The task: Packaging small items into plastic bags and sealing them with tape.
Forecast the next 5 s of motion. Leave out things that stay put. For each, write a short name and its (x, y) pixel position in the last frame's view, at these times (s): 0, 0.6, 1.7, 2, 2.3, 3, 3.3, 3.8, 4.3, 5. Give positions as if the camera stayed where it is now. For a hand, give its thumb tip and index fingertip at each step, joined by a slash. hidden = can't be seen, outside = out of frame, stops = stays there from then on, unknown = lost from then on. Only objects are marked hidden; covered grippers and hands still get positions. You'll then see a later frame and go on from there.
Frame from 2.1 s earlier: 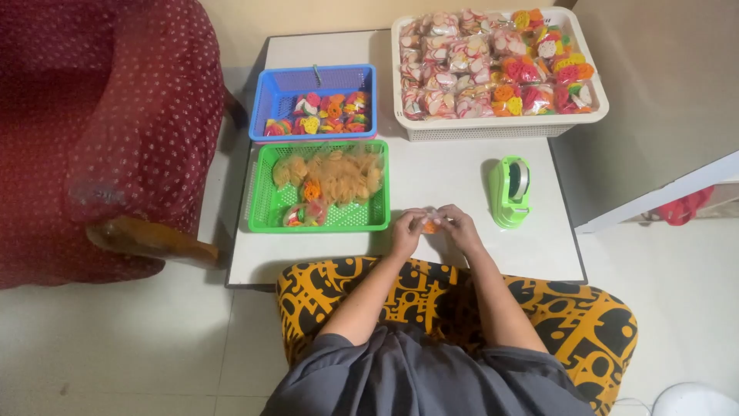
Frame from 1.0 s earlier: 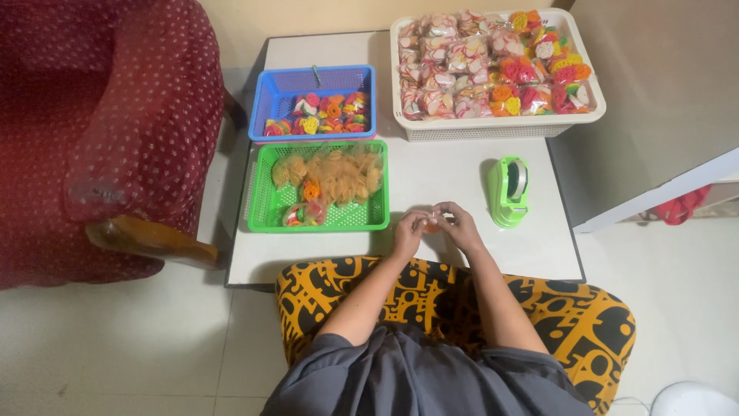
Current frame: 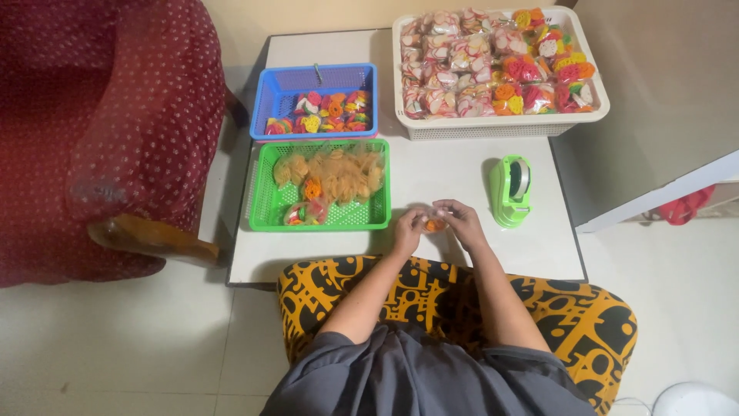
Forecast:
clear bag of yellow, orange and pink pieces: (433, 222) (432, 220) (432, 220) (431, 221) (430, 221) (428, 220) (427, 219) (434, 213) (432, 204) (432, 205)
right hand: (433, 213)/(432, 205) (433, 217)/(439, 213) (433, 219)/(437, 215) (434, 218)/(437, 215) (436, 215)/(438, 217) (433, 221)/(437, 224) (434, 223)/(441, 220) (434, 224)/(438, 200) (430, 211)/(443, 193) (428, 213)/(443, 201)

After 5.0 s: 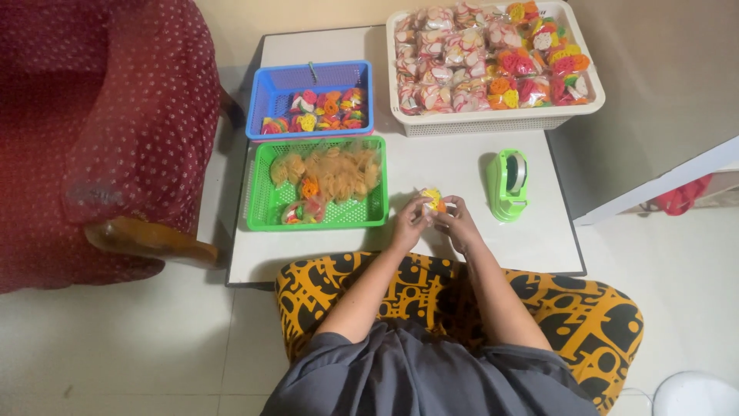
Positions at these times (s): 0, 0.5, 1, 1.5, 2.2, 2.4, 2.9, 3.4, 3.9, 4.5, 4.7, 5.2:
left hand: (429, 220)/(431, 200) (424, 221)/(428, 197) (425, 222)/(428, 199) (428, 222)/(432, 199) (429, 223)/(433, 199) (430, 224)/(434, 198) (432, 228)/(441, 205) (429, 224)/(439, 205) (428, 223)/(442, 213) (431, 223)/(438, 206) stops
right hand: (427, 210)/(442, 199) (525, 194)/(530, 186) (516, 194)/(518, 196) (517, 203)/(518, 207) (522, 214)/(521, 212) (526, 210)/(529, 210) (443, 223)/(446, 184) (431, 221)/(436, 183) (432, 221)/(438, 188) (429, 216)/(452, 186) (434, 212)/(453, 185) (440, 210)/(443, 184)

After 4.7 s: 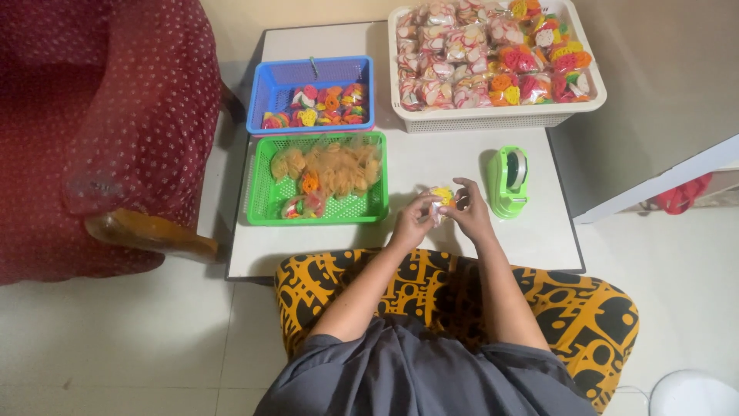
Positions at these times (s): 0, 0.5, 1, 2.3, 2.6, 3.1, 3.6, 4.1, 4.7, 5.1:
clear bag of yellow, orange and pink pieces: (440, 201) (438, 203) (422, 199) (387, 169) (348, 141) (292, 99) (280, 98) stops
clear bag of orange, green and red pieces: (294, 208) (294, 208) (294, 208) (294, 208) (294, 208) (294, 208) (294, 208) (294, 208) (294, 208) (303, 189)
left hand: (435, 221)/(443, 199) (433, 212)/(437, 199) (418, 200)/(411, 181) (390, 180)/(359, 160) (343, 153)/(329, 144) (282, 110)/(279, 97) (271, 99)/(269, 92) (272, 113)/(275, 106) (288, 142)/(288, 135) (296, 202)/(295, 177)
right hand: (436, 208)/(455, 181) (442, 206)/(445, 180) (417, 222)/(420, 193) (398, 182)/(411, 169) (353, 153)/(363, 145) (295, 105)/(300, 105) (284, 107)/(280, 107) (303, 111)/(294, 105) (313, 126)/(309, 120) (319, 192)/(314, 186)

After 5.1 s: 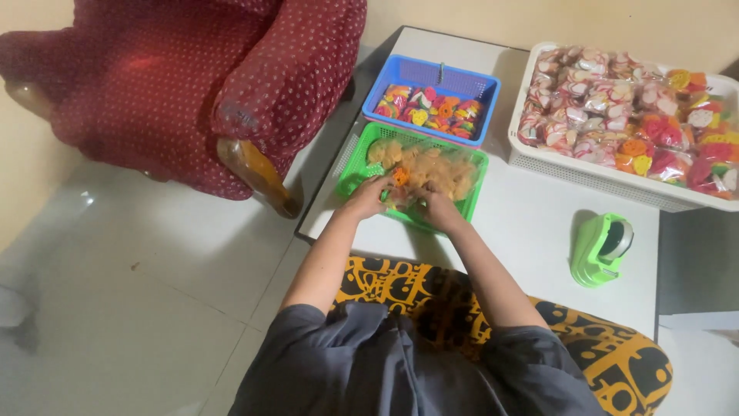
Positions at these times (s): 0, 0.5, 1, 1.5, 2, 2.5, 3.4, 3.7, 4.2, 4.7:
clear bag of orange, green and red pieces: (393, 199) (388, 207) (408, 200) (489, 248) (509, 257) stops
left hand: (386, 210)/(394, 186) (371, 194)/(375, 194) (402, 179)/(409, 171) (497, 223)/(500, 207) (509, 269)/(508, 247) (509, 250)/(512, 246) (505, 248)/(504, 248) (496, 248)/(500, 245) (498, 249)/(499, 250) (498, 251)/(494, 250)
right hand: (412, 209)/(410, 202) (411, 218)/(407, 208) (418, 212)/(429, 183) (487, 259)/(491, 236) (527, 256)/(530, 247) (526, 252)/(523, 252) (529, 254)/(531, 257) (531, 255)/(529, 256) (528, 257)/(529, 264) (527, 263)/(526, 268)

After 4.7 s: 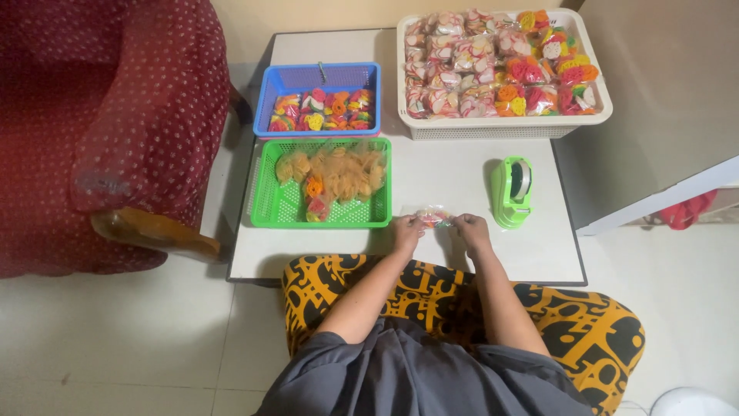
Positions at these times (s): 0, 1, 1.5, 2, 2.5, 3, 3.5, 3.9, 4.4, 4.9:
left hand: (422, 219)/(420, 220) (423, 222)/(421, 223) (424, 222)/(422, 223) (425, 221)/(422, 223) (423, 217)/(421, 219) (420, 219)/(419, 218) (432, 224)/(429, 223) (431, 223)/(430, 221) (436, 218)/(433, 217) (439, 216)/(436, 216)
right hand: (453, 220)/(453, 225) (427, 209)/(427, 207) (435, 213)/(433, 204) (436, 214)/(432, 211) (444, 216)/(436, 209) (441, 219)/(437, 216) (440, 215)/(436, 208) (440, 221)/(441, 213) stops

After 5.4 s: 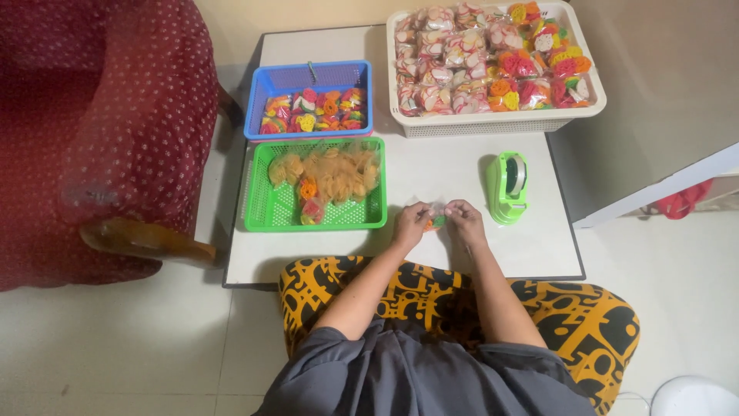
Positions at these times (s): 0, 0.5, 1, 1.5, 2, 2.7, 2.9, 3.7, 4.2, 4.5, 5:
right hand: (445, 209)/(447, 204) (446, 206)/(441, 203) (436, 216)/(435, 210) (437, 216)/(437, 216) (436, 220)/(438, 213) (435, 216)/(438, 210) (435, 218)/(436, 212) (435, 214)/(437, 207) (434, 213)/(434, 207) (439, 213)/(441, 207) (437, 216)/(439, 210)

